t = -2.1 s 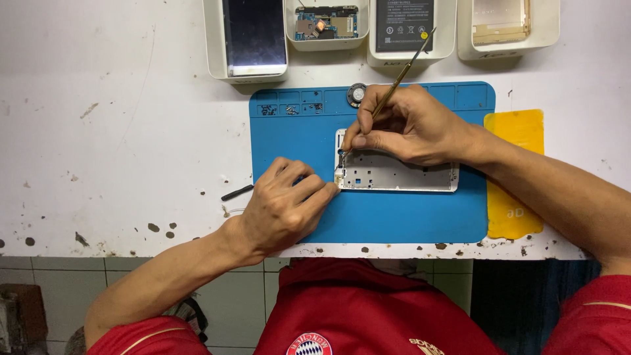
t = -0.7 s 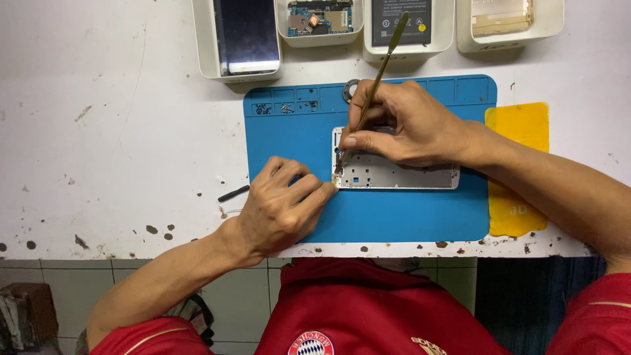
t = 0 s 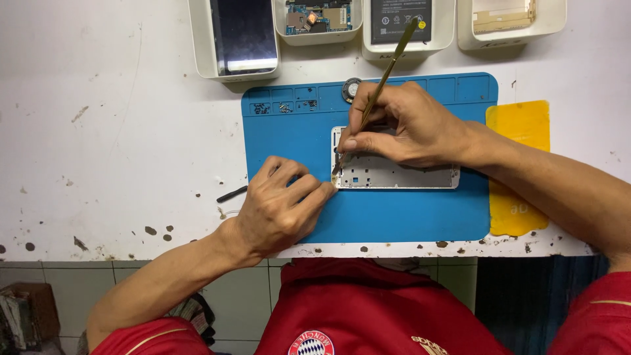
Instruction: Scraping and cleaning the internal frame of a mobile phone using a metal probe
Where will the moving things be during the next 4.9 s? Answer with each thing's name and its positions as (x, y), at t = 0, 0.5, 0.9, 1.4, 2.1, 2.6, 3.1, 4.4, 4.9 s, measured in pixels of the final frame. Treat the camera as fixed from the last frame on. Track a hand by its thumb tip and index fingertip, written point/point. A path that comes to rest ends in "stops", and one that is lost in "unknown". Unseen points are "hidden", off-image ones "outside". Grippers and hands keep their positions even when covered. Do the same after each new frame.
gold metal spatula probe: (375, 96) (376, 97) (380, 92) (378, 106) (389, 65) (387, 75) (380, 96) (386, 103) (385, 101)
left hand: (328, 181)/(327, 192) (328, 181)/(326, 192) (330, 181)/(327, 191) (330, 183)/(324, 191) (335, 181)/(334, 165) (330, 181)/(332, 177) (330, 182)/(331, 181) stops
right hand: (341, 147)/(348, 133) (344, 147)/(351, 133) (345, 143)/(351, 128) (345, 156)/(353, 143) (358, 100)/(370, 93) (352, 119)/(360, 107) (345, 152)/(350, 132) (347, 155)/(356, 140) (348, 151)/(353, 138)

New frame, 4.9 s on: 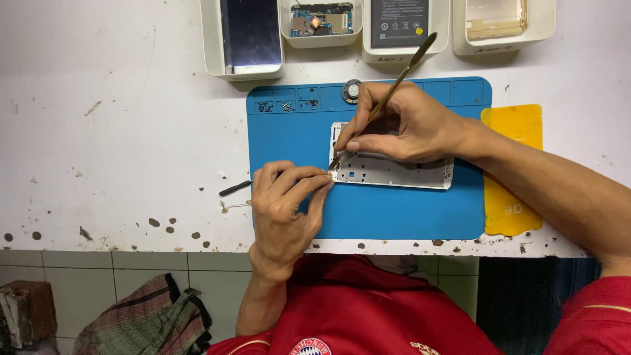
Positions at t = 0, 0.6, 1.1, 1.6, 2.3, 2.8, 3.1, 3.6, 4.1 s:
gold metal spatula probe: (383, 102) (385, 101) (384, 110) (382, 96) (381, 109) (382, 105) (383, 115) (383, 113) (387, 108)
right hand: (347, 149)/(352, 136) (347, 148)/(353, 133) (345, 157)/(350, 146) (347, 147)/(350, 128) (342, 158)/(347, 143) (345, 152)/(350, 138) (345, 159)/(349, 149) (346, 158)/(352, 148) (347, 153)/(355, 145)

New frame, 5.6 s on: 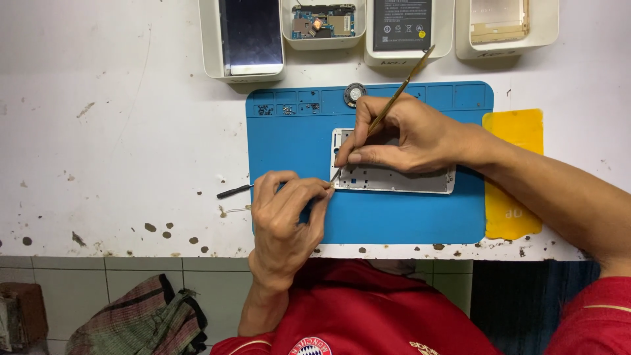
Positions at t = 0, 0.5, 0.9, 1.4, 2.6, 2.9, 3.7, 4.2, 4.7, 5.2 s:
gold metal spatula probe: (383, 114) (374, 99) (419, 68) (421, 97) (407, 117) (407, 120) (402, 138) (398, 136) (397, 135) (401, 129)
left hand: (328, 186)/(327, 198) (321, 200)/(323, 196) (335, 187)/(332, 186) (333, 189)/(336, 185) (336, 190)/(333, 184) (332, 187)/(333, 187) (331, 187)/(333, 187) (331, 187)/(333, 188) (334, 191)/(330, 185) (334, 191)/(331, 185)
right hand: (347, 162)/(351, 149) (351, 155)/(348, 139) (385, 106)/(388, 99) (393, 124)/(389, 114) (378, 141)/(373, 138) (376, 146)/(378, 132) (369, 164)/(374, 154) (372, 160)/(375, 150) (375, 158)/(383, 149) (379, 152)/(381, 145)

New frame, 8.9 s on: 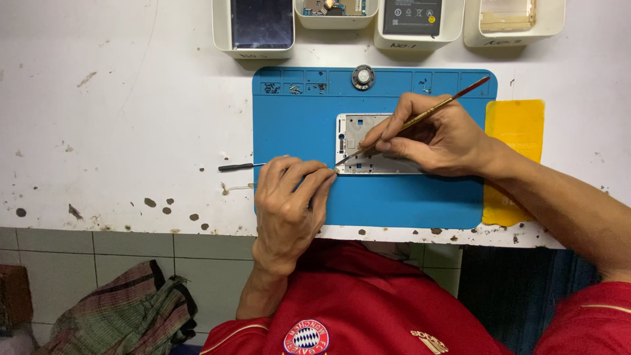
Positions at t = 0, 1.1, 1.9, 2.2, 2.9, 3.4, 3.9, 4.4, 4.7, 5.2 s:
gold metal spatula probe: (412, 122) (411, 123) (412, 127) (414, 133) (414, 123) (413, 126) (413, 120) (410, 132) (412, 121) (414, 104)
right hand: (373, 147)/(380, 138) (373, 149)/(377, 141) (374, 151)/(379, 144) (373, 155)/(381, 149) (373, 149)/(381, 141) (373, 151)/(379, 146) (376, 149)/(384, 140) (370, 158)/(378, 149) (375, 150)/(382, 143) (386, 130)/(388, 119)

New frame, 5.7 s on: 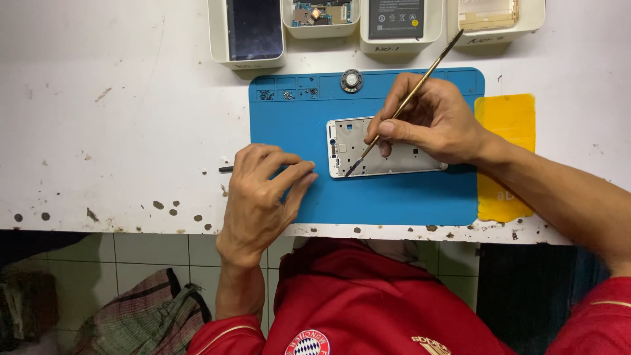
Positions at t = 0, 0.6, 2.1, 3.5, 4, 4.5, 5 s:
gold metal spatula probe: (404, 104) (421, 99) (561, 16) (563, 42) (567, 39) stops
thin strip of peeled adhesive: hidden hidden (310, 150) (292, 131) (282, 159) (300, 140) hidden
left hand: (310, 170)/(313, 169) (274, 183)/(294, 182) (301, 142)/(298, 138) (275, 124)/(301, 104) (287, 132)/(296, 100) (291, 140)/(300, 107) (296, 141)/(298, 129)
right hand: (380, 128)/(381, 119) (392, 122)/(399, 112) (544, 19)/(560, 7) (530, 53)/(538, 48) stops

